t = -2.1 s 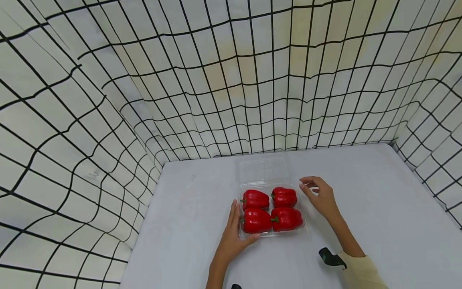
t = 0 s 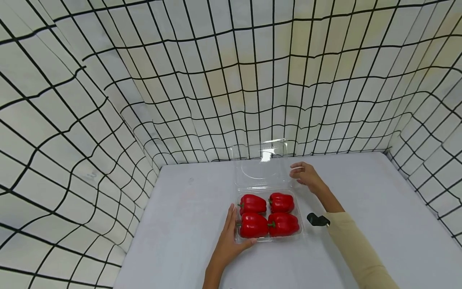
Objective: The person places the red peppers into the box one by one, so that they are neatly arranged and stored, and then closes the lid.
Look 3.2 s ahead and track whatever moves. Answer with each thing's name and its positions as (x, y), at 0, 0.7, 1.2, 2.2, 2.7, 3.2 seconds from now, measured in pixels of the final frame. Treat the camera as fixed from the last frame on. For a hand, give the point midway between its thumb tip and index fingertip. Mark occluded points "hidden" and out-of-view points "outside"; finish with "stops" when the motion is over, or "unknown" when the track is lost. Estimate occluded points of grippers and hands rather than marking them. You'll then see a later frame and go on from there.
clear plastic clamshell box lid: (263, 164) (263, 170) (266, 199) (269, 212) stops
left hand: (237, 220) (237, 220) (229, 218) (228, 225) stops
right hand: (282, 170) (286, 177) (290, 192) (296, 230) (294, 235) (293, 235)

